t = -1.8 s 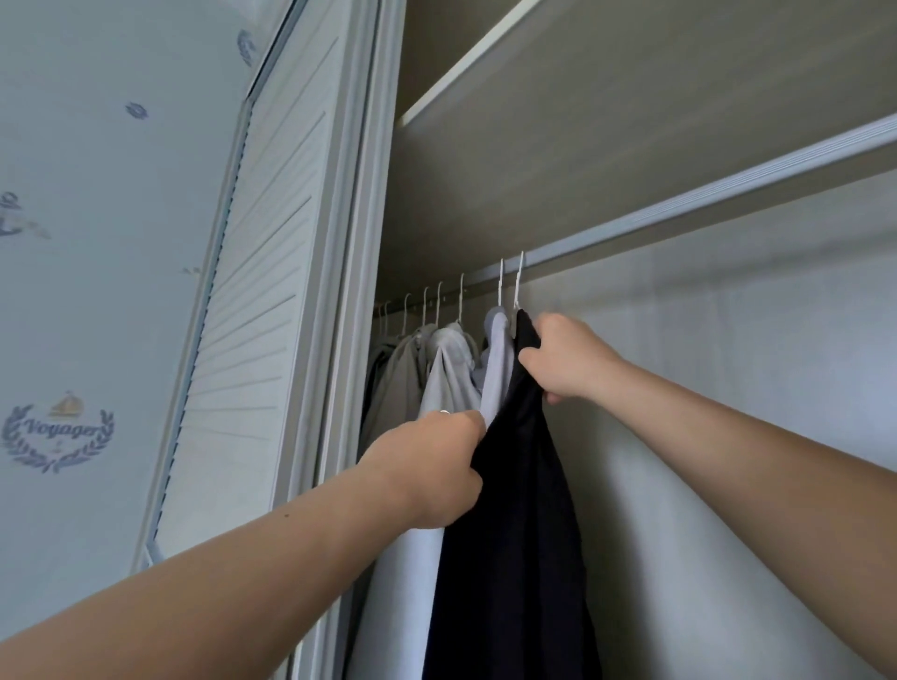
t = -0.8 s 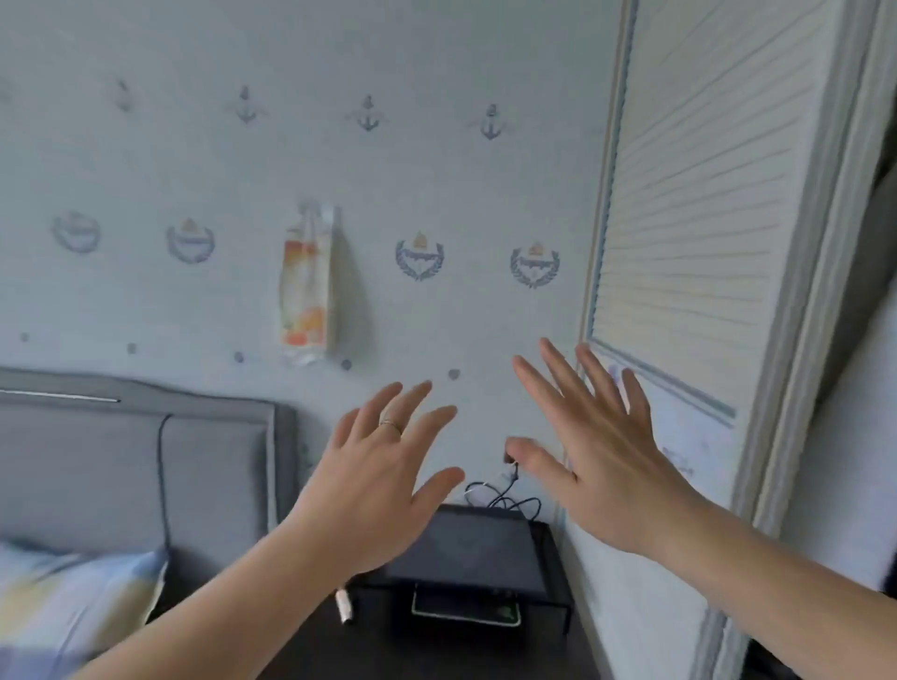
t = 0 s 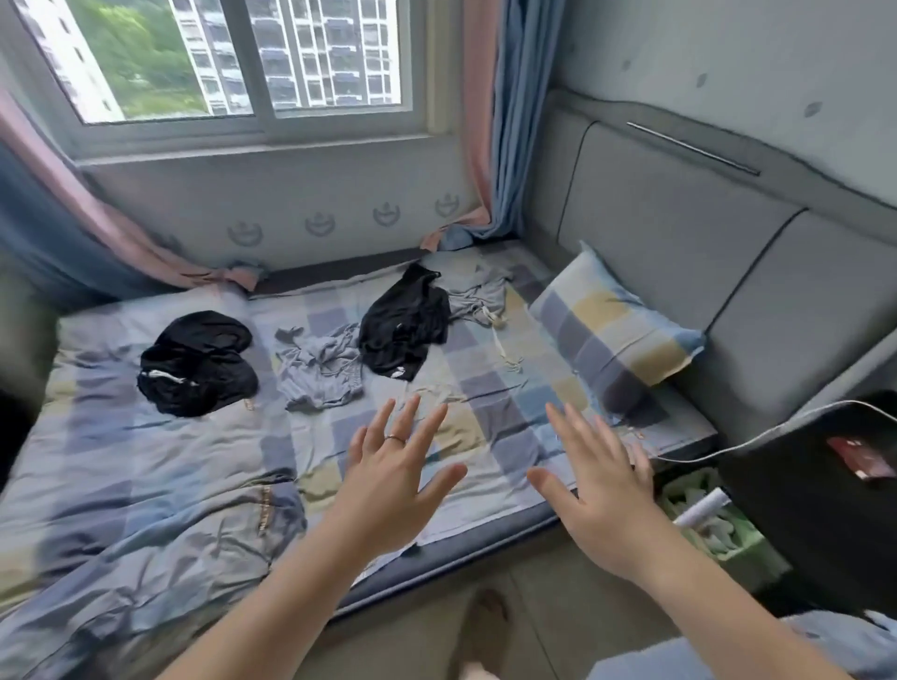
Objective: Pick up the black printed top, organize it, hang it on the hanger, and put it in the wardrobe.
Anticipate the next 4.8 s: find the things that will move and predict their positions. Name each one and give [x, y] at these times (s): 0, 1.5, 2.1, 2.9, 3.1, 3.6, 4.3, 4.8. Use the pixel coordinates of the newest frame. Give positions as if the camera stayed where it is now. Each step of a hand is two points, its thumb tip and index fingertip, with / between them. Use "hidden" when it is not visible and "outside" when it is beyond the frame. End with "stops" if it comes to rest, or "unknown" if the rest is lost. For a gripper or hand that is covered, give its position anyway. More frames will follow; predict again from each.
black printed top: [404, 322] [404, 322] [401, 320] [414, 327] [432, 323] [458, 346] [367, 336] [344, 340]
left hand: [462, 464]/[445, 398] [427, 357]/[426, 344] [428, 345]/[428, 335] [429, 385]/[428, 382] [435, 384]/[435, 383] [430, 329]/[442, 325] [368, 304]/[375, 277] [270, 305]/[281, 290]
right hand: [537, 465]/[548, 399] [446, 344]/[450, 334] [443, 334]/[440, 333] [452, 379]/[450, 380] [463, 375]/[460, 376] [465, 309]/[467, 314] [399, 229]/[393, 238] [373, 216]/[371, 227]

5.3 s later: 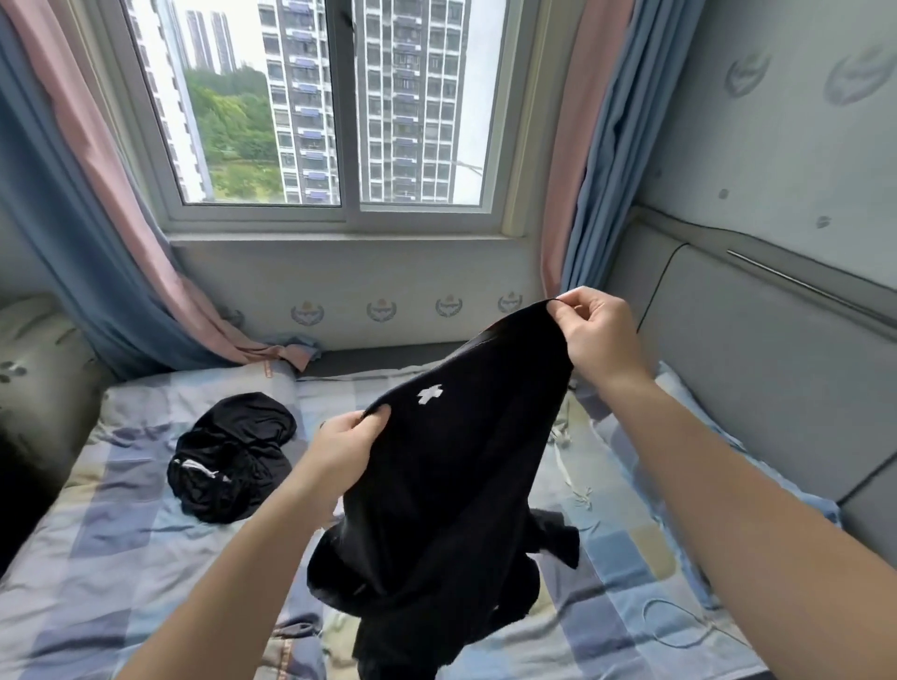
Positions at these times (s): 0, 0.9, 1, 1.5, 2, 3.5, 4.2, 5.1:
black printed top: [448, 491] [385, 574] [400, 571] [441, 550] [465, 576] [381, 573] [448, 507] [516, 549]
left hand: [386, 407]/[400, 432] [391, 398]/[394, 413] [377, 396]/[383, 408] [360, 400]/[368, 408] [443, 462]/[446, 461] [391, 406]/[394, 423] [383, 384]/[386, 400] [445, 479]/[448, 493]
right hand: [552, 301]/[548, 314] [457, 496]/[455, 503] [476, 503]/[475, 514] [526, 501]/[555, 516] [515, 420]/[504, 448] [494, 445]/[490, 443] [507, 529]/[494, 543] [546, 382]/[545, 406]

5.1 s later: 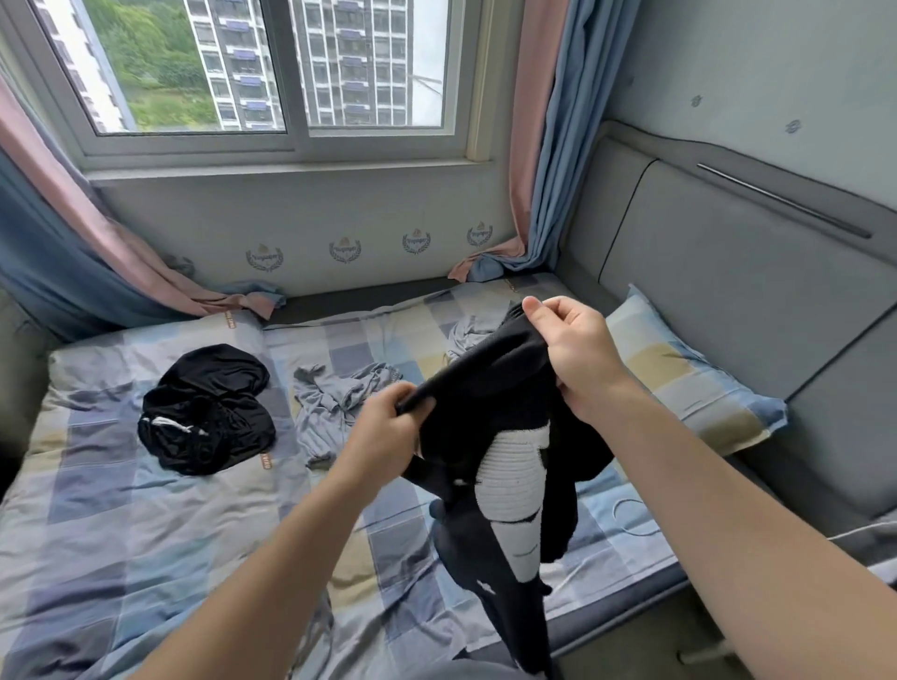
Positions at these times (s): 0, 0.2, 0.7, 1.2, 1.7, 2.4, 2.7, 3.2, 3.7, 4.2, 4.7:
black printed top: [502, 463] [466, 467] [367, 491] [384, 474] [460, 428] [359, 502] [383, 508] [482, 485] [439, 534] outside outside
left hand: [426, 404]/[430, 418] [406, 361]/[425, 360] [388, 358]/[410, 360] [359, 346]/[364, 348] [380, 431]/[383, 438] [408, 397]/[396, 394] [390, 409]/[386, 404] [383, 438]/[386, 454] [472, 438]/[484, 445] [580, 610]/[585, 637] outside
right hand: [524, 297]/[524, 322] [538, 328]/[549, 341] [408, 442]/[408, 387] [406, 384]/[403, 381] [492, 336]/[484, 336] [404, 441]/[400, 399] [413, 392]/[395, 395] [551, 380]/[541, 373] [468, 484]/[465, 471] outside unknown

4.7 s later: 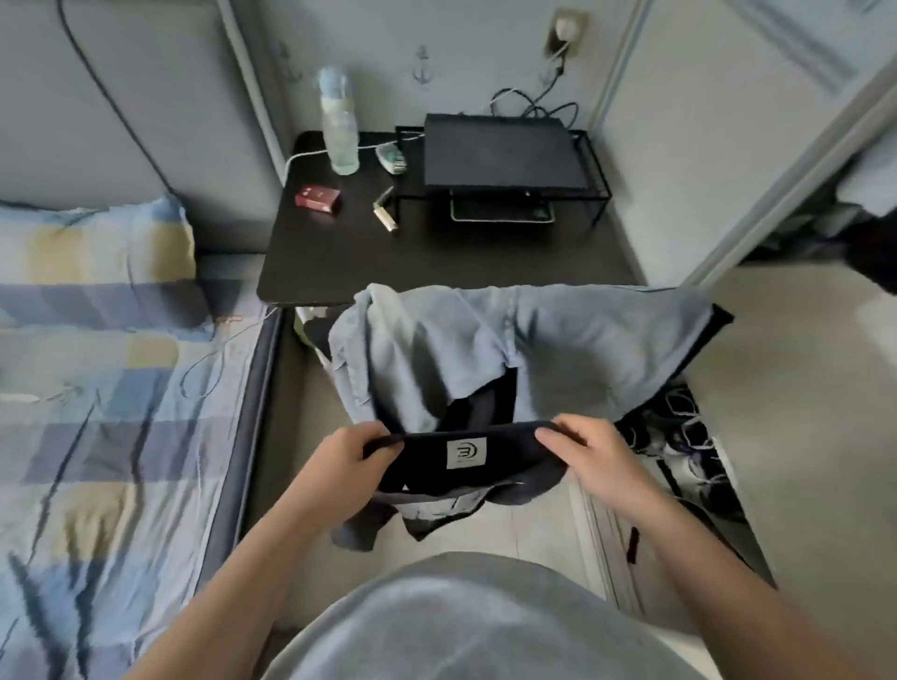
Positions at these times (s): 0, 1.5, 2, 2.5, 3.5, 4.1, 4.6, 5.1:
black printed top: [455, 477] hidden hidden hidden hidden hidden outside outside

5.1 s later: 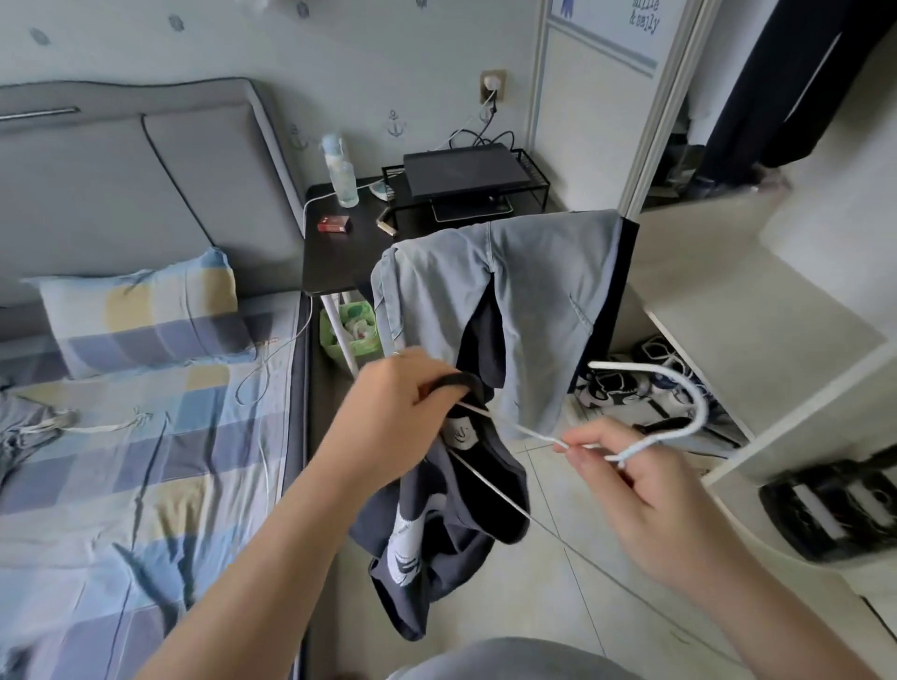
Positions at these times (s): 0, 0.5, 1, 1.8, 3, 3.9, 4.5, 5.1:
black printed top: [435, 512] [527, 541] [466, 542] [449, 538] [487, 541] [531, 521] [510, 507] [531, 522]
white wire hanger: [568, 470] [598, 473] [561, 439] [490, 369] [467, 427] [553, 414] [570, 431] [552, 411]
left hand: [457, 383]/[475, 390] [514, 449]/[511, 438] [499, 421]/[498, 435] [441, 387]/[456, 412] [441, 439]/[423, 482] [409, 397]/[424, 417] [366, 402]/[382, 399] [419, 423]/[430, 413]
right hand: [570, 454]/[558, 463] [586, 456]/[572, 470] [597, 445]/[582, 460] [494, 470]/[484, 463] [557, 408]/[548, 417] [555, 401]/[555, 427] [573, 423]/[573, 441] [548, 397]/[537, 418]

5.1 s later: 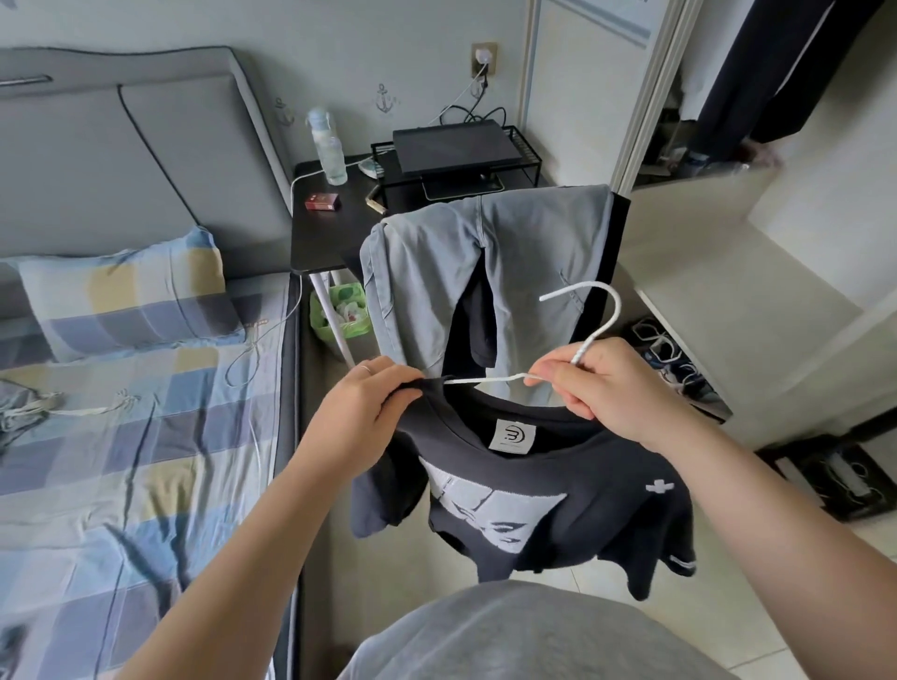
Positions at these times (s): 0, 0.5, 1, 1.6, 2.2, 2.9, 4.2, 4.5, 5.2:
black printed top: [519, 484] [503, 487] [491, 463] [465, 458] [449, 495] [466, 484] [516, 441] [516, 421] [589, 301]
white wire hanger: [540, 374] [536, 379] [496, 354] [449, 343] [479, 393] [484, 375] [521, 318] [525, 301] [634, 190]
left hand: [408, 390]/[419, 380] [429, 397]/[445, 389] [383, 376]/[402, 367] [349, 378]/[362, 359] [374, 384]/[390, 372] [378, 396]/[394, 383] [418, 342]/[428, 329] [425, 318]/[435, 305] [542, 205]/[555, 196]
right hand: [536, 361]/[525, 381] [530, 369]/[525, 381] [559, 406]/[545, 379] [580, 407]/[573, 408] [544, 437]/[529, 427] [550, 421]/[563, 413] [647, 388]/[671, 392] [660, 403]/[647, 402] [764, 294]/[771, 283]

